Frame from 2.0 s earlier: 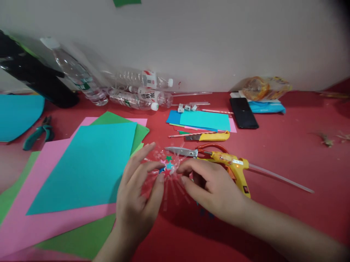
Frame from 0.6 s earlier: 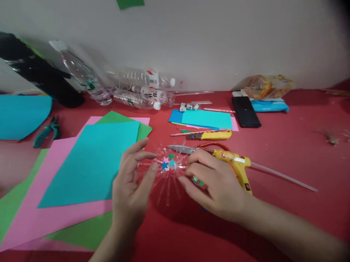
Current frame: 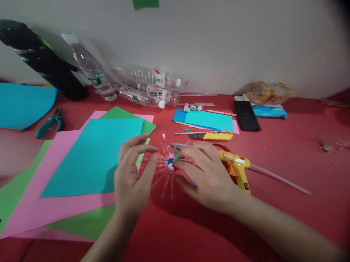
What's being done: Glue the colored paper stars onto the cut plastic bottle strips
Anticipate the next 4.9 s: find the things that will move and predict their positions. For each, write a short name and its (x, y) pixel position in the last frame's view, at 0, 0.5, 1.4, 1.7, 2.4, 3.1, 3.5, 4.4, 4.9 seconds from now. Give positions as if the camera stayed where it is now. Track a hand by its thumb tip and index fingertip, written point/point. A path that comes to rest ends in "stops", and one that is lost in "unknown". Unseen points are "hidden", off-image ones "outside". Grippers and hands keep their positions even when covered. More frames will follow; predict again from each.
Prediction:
left hand: (155, 155)/(158, 152) (156, 154)/(158, 151) (158, 155)/(160, 153) (157, 155)/(160, 153) (164, 159)/(166, 156) (166, 161)/(168, 159) (169, 163)/(171, 157) (163, 160)/(171, 158) (163, 161)/(171, 159)
right hand: (178, 171)/(174, 164) (178, 168)/(173, 161) (179, 171)/(174, 172) (178, 177)/(174, 164) (180, 168)/(178, 161) (194, 164)/(191, 166) (181, 173)/(182, 175) (172, 168)/(176, 169) (178, 170)/(178, 170)

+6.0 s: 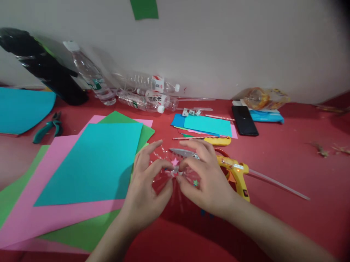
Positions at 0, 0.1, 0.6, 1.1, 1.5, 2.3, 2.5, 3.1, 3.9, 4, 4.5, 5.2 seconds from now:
clear plastic bottle top cut into strips: (176, 170) (176, 170) (179, 173) (181, 175) stops
left hand: (167, 176)/(174, 170) (167, 176)/(174, 170) (161, 180)/(172, 166) (162, 176)/(170, 164) (154, 172)/(161, 164) (154, 170)/(158, 147) (156, 169)/(158, 146) (156, 159)/(154, 143) (159, 165)/(165, 171) (159, 165)/(166, 170) (165, 180)/(172, 179) (193, 204)/(198, 202)
right hand: (181, 174)/(181, 174) (183, 174)/(182, 173) (195, 166)/(191, 168) (203, 162)/(201, 166) (197, 167)/(192, 169) (214, 164)/(206, 162) (211, 171)/(202, 165) (203, 184)/(201, 186) (219, 173)/(232, 185) (219, 174)/(231, 185) (205, 181)/(205, 181) (217, 196)/(222, 202)

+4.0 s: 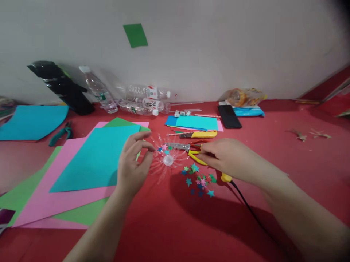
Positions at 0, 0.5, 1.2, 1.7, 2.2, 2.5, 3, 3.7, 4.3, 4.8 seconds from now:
yellow hot glue gun: (226, 177) (226, 177) (226, 177) (226, 177) (226, 177) (216, 151) (215, 145) (226, 172) (224, 174) (223, 174)
green paper star: hidden hidden (194, 173) (189, 181) (185, 179) (176, 168) stops
left hand: (150, 149)/(155, 152) (153, 157)/(158, 155) (176, 175)/(180, 173) (184, 180)/(187, 188) (181, 181)/(182, 189) (174, 169)/(173, 178) (173, 167)/(175, 172) (171, 167)/(173, 177) stops
right hand: (200, 155)/(210, 163) (194, 168)/(195, 169) (198, 170)/(201, 174) (192, 178)/(197, 182) (188, 175)/(192, 180) (212, 156)/(222, 164) (218, 152)/(219, 155) (219, 181)/(207, 182) (214, 182)/(204, 187) (214, 183)/(208, 190)

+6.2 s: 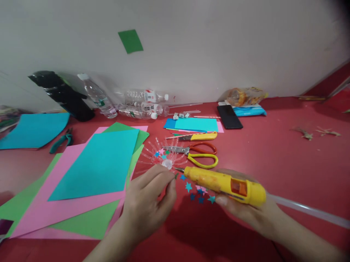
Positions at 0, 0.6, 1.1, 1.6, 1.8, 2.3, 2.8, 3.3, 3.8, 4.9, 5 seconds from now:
yellow hot glue gun: (228, 186) (219, 159) (215, 158) stops
green paper star: (176, 177) (152, 158) (168, 172) (168, 174) (169, 175) (165, 169) (166, 168) (166, 172) (169, 172) (167, 169) (167, 169)
left hand: (170, 178)/(178, 185) (148, 159)/(150, 162) (165, 171)/(165, 174) (169, 172)/(166, 181) (165, 171)/(167, 181) (162, 172)/(165, 177) (160, 177)/(166, 168) (163, 179)/(169, 172) (163, 179)/(170, 173) (166, 172)/(170, 173) (166, 171)/(169, 173)
right hand: (217, 194)/(209, 177) (215, 153)/(222, 171) (212, 161)/(228, 173) (179, 180)/(175, 182) (179, 177)/(175, 181) (172, 163)/(174, 170) (172, 168)/(171, 175) (171, 170)/(172, 178) (172, 168)/(172, 173) stops

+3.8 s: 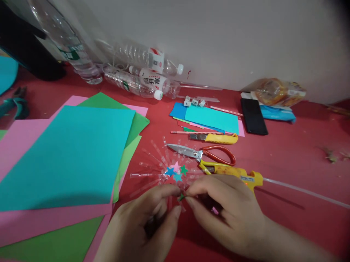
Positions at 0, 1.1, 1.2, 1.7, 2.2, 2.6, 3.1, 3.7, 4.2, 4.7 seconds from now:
clear plastic bottle top cut into strips: (176, 174) (176, 174) (176, 174) (178, 173) (180, 167) (185, 176) (184, 178) (182, 176) (183, 176) (183, 172)
green paper star: (182, 196) (180, 192) (180, 192) (175, 186) (177, 177) (182, 182) (179, 183) (178, 183) (183, 185) (186, 191)
dark blue paper star: (170, 172) (170, 172) (170, 172) (168, 167) (170, 159) (176, 170) (178, 173) (176, 172) (174, 169) (175, 162)
left hand: (171, 205)/(180, 194) (178, 196)/(180, 195) (178, 196)/(180, 194) (174, 186)/(172, 189) (176, 181)/(172, 183) (183, 183)/(176, 182) (181, 181)/(176, 186) (180, 187)/(179, 187) (182, 186)/(178, 187) (179, 188)/(183, 182)
right hand: (191, 197)/(190, 205) (187, 194)/(190, 200) (187, 194)/(189, 200) (206, 160)/(205, 162) (205, 147)/(195, 142) (213, 164)/(204, 160) (200, 189)/(191, 187) (199, 192)/(191, 191) (199, 192)/(190, 191) (193, 186)/(191, 193)

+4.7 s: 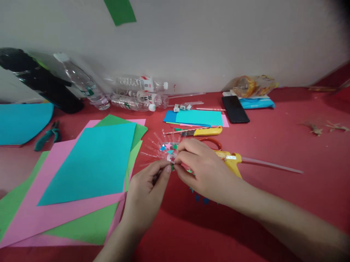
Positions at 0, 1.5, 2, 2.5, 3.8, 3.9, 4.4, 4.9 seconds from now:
green paper star: (173, 167) (171, 157) (173, 157) (173, 157) (173, 154) stops
left hand: (169, 168)/(173, 165) (155, 161)/(152, 157) (153, 162)/(152, 158) (152, 164)/(148, 177) (166, 175)/(166, 181) (170, 177)/(171, 186) (174, 179)/(175, 188) (186, 187)/(190, 187)
right hand: (177, 163)/(177, 169) (190, 152)/(187, 150) (185, 149)/(177, 146) (201, 153)/(197, 152) (206, 177)/(208, 181) (204, 176)/(206, 179) (204, 174)/(206, 177) (206, 170)/(205, 173)

